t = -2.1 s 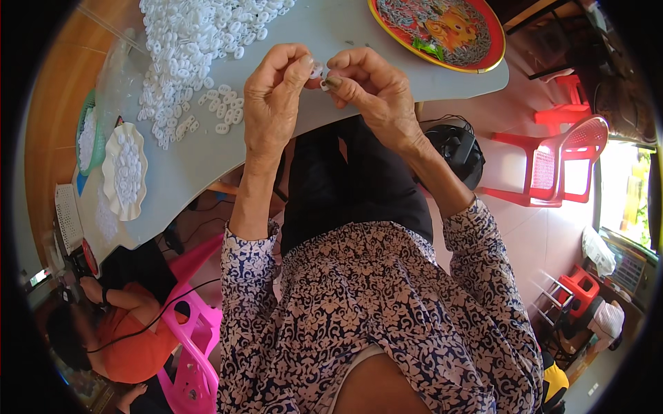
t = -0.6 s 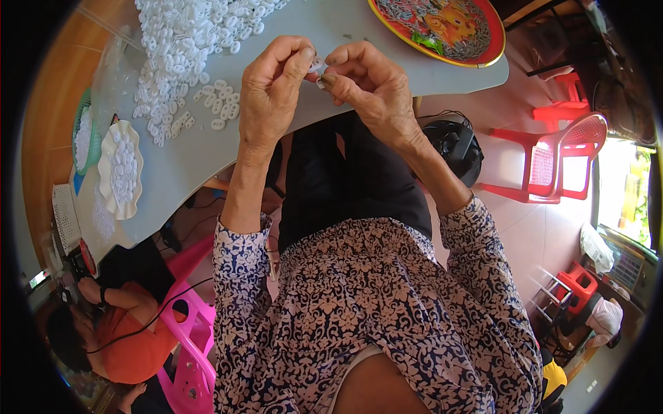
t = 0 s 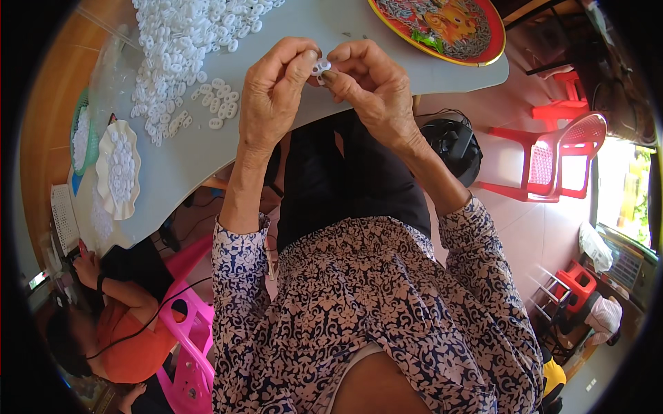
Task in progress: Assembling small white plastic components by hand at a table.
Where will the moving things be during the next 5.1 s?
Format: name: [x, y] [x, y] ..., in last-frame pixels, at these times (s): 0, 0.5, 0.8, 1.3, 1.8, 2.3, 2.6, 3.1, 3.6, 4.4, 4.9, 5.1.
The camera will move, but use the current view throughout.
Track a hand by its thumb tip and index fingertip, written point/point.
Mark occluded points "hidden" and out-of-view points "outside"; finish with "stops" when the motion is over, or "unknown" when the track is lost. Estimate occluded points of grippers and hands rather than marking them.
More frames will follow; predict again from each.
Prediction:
white oval plastic piece: [320, 66] [317, 70] [319, 75] [318, 76] [320, 77] [320, 78] [321, 78] [322, 80] [328, 87] hidden hidden hidden
left hand: [313, 52]/[317, 54] [306, 66]/[311, 78] [308, 72]/[311, 86] [309, 69]/[313, 85] [310, 68]/[313, 87] [309, 70]/[312, 85] [309, 71]/[312, 84] [312, 71]/[314, 85] [317, 74]/[316, 94] [310, 81]/[313, 98] [309, 85]/[317, 104] [316, 85]/[323, 104]
right hand: [330, 75]/[334, 62] [328, 80]/[330, 62] [318, 94]/[317, 67] [320, 97]/[315, 68] [316, 102]/[316, 73] [318, 100]/[318, 72] [317, 100]/[320, 73] [319, 97]/[326, 77] [323, 100]/[329, 82] outside [277, 12]/[266, 7] [256, 22]/[245, 20]

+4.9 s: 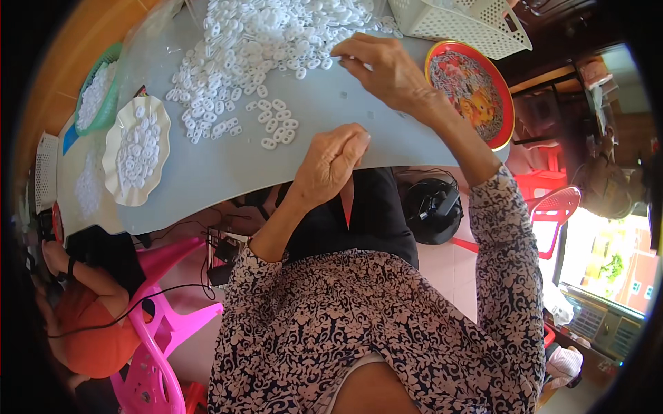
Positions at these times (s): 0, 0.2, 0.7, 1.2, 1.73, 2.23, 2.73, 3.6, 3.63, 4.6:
white oval plastic piece: [326, 63] [324, 66] [318, 72] [320, 87] [344, 104] [348, 108] [349, 109] [335, 114] [335, 115] [360, 122]
small metal spring: [343, 95] [343, 95] hidden hidden hidden hidden hidden [350, 92] [348, 93] [366, 117]
left hand: [365, 134]/[362, 150] [372, 136]/[367, 152] [377, 140]/[374, 149] [359, 128]/[360, 138] [338, 105]/[343, 103] [335, 107]/[348, 114] [345, 109]/[350, 106] [330, 115]/[334, 114] [330, 116]/[334, 114] [355, 121]/[357, 123]
right hand: [349, 56]/[342, 47] [323, 55]/[314, 49] [316, 75]/[314, 68] [325, 85]/[321, 76] [358, 104]/[350, 92] [355, 108]/[352, 105] [355, 105]/[351, 105] [355, 86]/[352, 81] [353, 88]/[351, 85] [370, 117]/[365, 115]

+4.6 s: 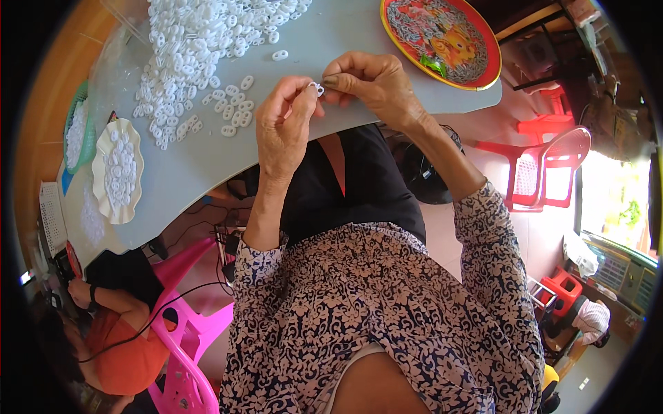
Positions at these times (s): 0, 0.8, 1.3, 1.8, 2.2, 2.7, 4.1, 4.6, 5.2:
white oval plastic piece: [317, 89] [323, 86] [325, 87] [327, 87] [324, 89] [323, 81] [312, 64] [317, 66] [326, 67]
white oval plastic piece: [280, 55] [280, 55] [280, 55] [280, 55] [280, 55] [280, 55] [333, 79] stops
left hand: [312, 89]/[316, 91] [317, 88]/[321, 89] [319, 87]/[322, 91] [325, 89]/[326, 90] [321, 91]/[326, 92] [321, 86]/[324, 89] [304, 61]/[315, 68] [314, 59]/[318, 73] [319, 58]/[322, 75]
right hand: [329, 82]/[325, 81] [330, 77]/[328, 66] [335, 77]/[330, 68] [330, 81]/[331, 84] [334, 77]/[331, 81] [330, 77]/[331, 84] [337, 77]/[326, 69] [334, 80]/[330, 61] [339, 74]/[334, 58]

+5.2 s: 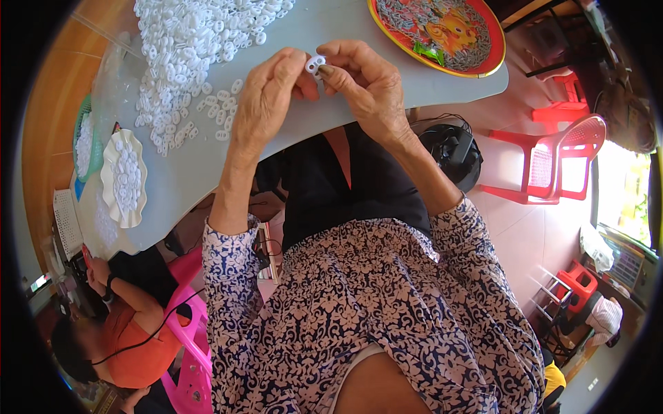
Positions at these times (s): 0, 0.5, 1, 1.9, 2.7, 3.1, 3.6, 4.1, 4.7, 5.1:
white oval plastic piece: [315, 63] [314, 70] [316, 75] [320, 83] stops
left hand: [306, 55]/[313, 71] [304, 64]/[310, 81] [305, 68]/[310, 80] [307, 74]/[311, 90] [308, 71]/[310, 91] [306, 73]/[310, 94] [308, 72]/[312, 92] [310, 74]/[315, 94] stops
right hand: [329, 69]/[324, 53] [316, 90]/[315, 63] [312, 92]/[315, 74] [319, 96]/[326, 81] [318, 95]/[327, 80] [319, 94]/[327, 80] [318, 95]/[330, 81] [317, 94]/[330, 82] [321, 94]/[324, 75] [324, 94]/[322, 75]

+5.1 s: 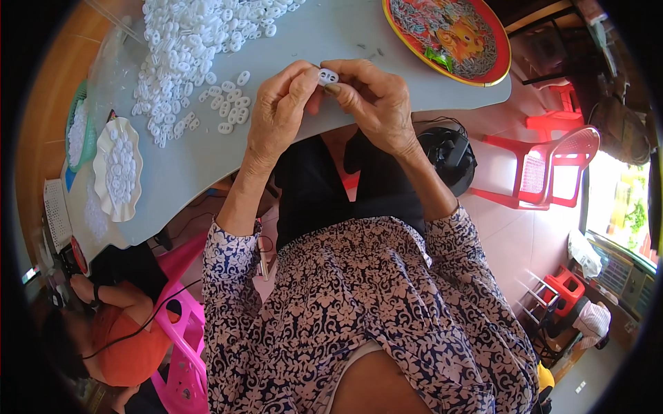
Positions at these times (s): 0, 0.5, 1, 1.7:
left hand: [314, 69]/[325, 87] [323, 72]/[328, 81] [316, 82]/[322, 92] [321, 88]/[324, 95]
right hand: [331, 90]/[329, 71] [337, 79]/[335, 69] outside [280, 22]/[273, 19]

